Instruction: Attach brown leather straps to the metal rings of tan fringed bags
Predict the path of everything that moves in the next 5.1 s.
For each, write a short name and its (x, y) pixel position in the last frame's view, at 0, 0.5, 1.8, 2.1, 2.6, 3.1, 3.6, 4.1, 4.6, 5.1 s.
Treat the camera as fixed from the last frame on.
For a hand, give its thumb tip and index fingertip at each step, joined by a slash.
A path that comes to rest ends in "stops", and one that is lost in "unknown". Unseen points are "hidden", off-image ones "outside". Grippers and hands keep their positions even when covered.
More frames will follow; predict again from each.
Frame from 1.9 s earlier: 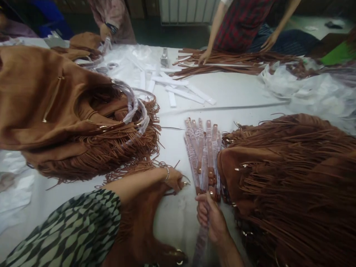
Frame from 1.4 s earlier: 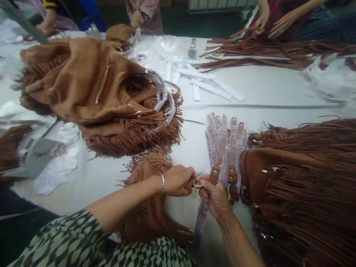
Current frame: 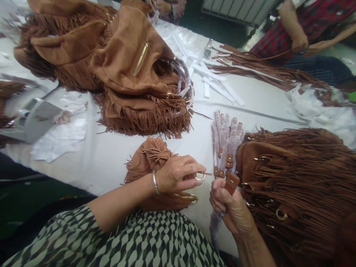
tan fringed suede bag: (154, 172) (155, 173) (162, 172) (163, 168) (160, 171) (161, 173) (160, 170) (158, 169) (158, 169) (155, 168)
plastic-wrapped brown leather strap: (220, 211) (203, 194) (217, 184) (218, 195) (210, 199) (217, 202) (219, 196) (210, 204) (206, 205) (201, 200)
left hand: (200, 183)/(205, 171) (204, 177)/(207, 163) (206, 180)/(205, 169) (203, 174)/(202, 163) (202, 178)/(203, 168) (203, 183)/(195, 175) (200, 185)/(194, 176) (201, 191)/(193, 180) (201, 191)/(194, 180) (201, 194)/(192, 183)
right hand: (219, 188)/(215, 189) (207, 169)/(207, 176) (208, 169)/(210, 173) (215, 164)/(208, 175) (206, 172)/(206, 175) (207, 173)/(209, 179) (219, 165)/(206, 180) (204, 168)/(206, 180) (202, 168)/(204, 181) (202, 171)/(207, 183)

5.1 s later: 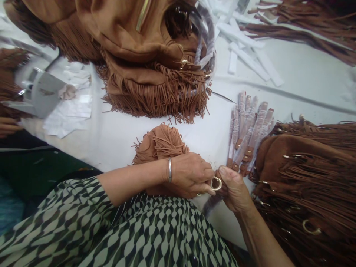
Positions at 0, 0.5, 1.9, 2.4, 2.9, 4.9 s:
tan fringed suede bag: (161, 157) (161, 155) (157, 155) (162, 161) (170, 159) (166, 159)
plastic-wrapped brown leather strap: (214, 202) (223, 211) (218, 200) (227, 207) (216, 166) (214, 172)
left hand: (215, 195)/(205, 180) (212, 197)/(204, 181) (210, 202)/(200, 183) (208, 174)/(204, 161) (213, 142)/(210, 137) (205, 189)/(201, 192)
right hand: (219, 168)/(223, 182) (220, 174)/(225, 192) (211, 196)/(219, 210) (220, 166)/(225, 182) (231, 156)/(226, 159) (183, 226)/(186, 217)

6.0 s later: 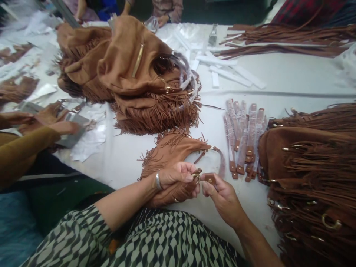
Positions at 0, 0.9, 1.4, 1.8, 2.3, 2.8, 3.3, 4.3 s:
tan fringed suede bag: (170, 162) (153, 174) (160, 170) (163, 171) (159, 170) (146, 175) (148, 176) (156, 176)
plastic-wrapped brown leather strap: (220, 159) (203, 174) (212, 173) (212, 172) (211, 173) (179, 224) (185, 231) (195, 211)
left hand: (192, 179)/(196, 177) (182, 193)/(182, 210) (195, 177)/(191, 185) (202, 177)/(198, 184) (198, 190)/(193, 200) (171, 215)/(173, 204) (173, 219)/(172, 210) (189, 227)/(178, 212)
right hand: (204, 182)/(200, 182) (187, 197)/(182, 194) (203, 188)/(204, 187) (204, 185)/(205, 186) (193, 192)/(195, 198) (170, 209)/(172, 218) (172, 207)/(177, 218) (181, 207)/(189, 217)

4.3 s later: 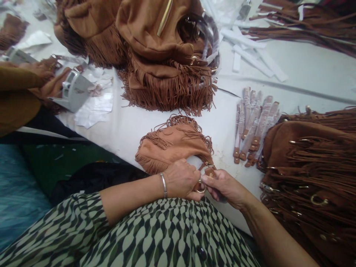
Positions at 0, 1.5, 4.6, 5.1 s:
tan fringed suede bag: (172, 148) (173, 148) hidden (175, 17)
plastic-wrapped brown leather strap: (214, 180) (226, 174) hidden outside
right hand: (201, 175)/(205, 185) (207, 192)/(216, 206) unknown

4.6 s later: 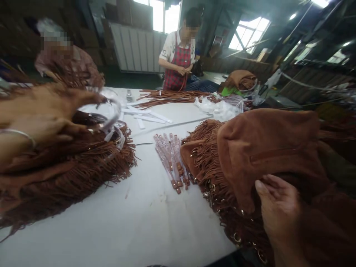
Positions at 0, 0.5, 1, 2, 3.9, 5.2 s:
tan fringed suede bag: (270, 159) (195, 176) (131, 190) (136, 228) outside (132, 231)
plastic-wrapped brown leather strap: hidden hidden hidden (166, 161) (117, 227) (151, 193)

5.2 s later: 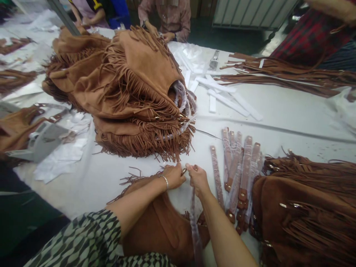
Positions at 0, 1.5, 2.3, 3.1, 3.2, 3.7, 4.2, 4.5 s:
tan fringed suede bag: (159, 226) (129, 254) (124, 255) (127, 259) (130, 258) (138, 255) (141, 250) (133, 249)
plastic-wrapped brown leather strap: (194, 219) outside outside outside outside outside outside outside
left hand: (183, 176)/(181, 172) (164, 266)/(157, 241) outside/(160, 246) (161, 266)/(162, 241) (160, 256)/(163, 232) (162, 236)/(168, 216) (161, 240)/(168, 224) (160, 236)/(166, 221)
right hand: (187, 165)/(190, 170) (166, 266)/(169, 262) outside (170, 254)/(177, 256) (165, 260)/(170, 257) (174, 254)/(178, 255) (170, 234)/(170, 232) (158, 240)/(166, 236)

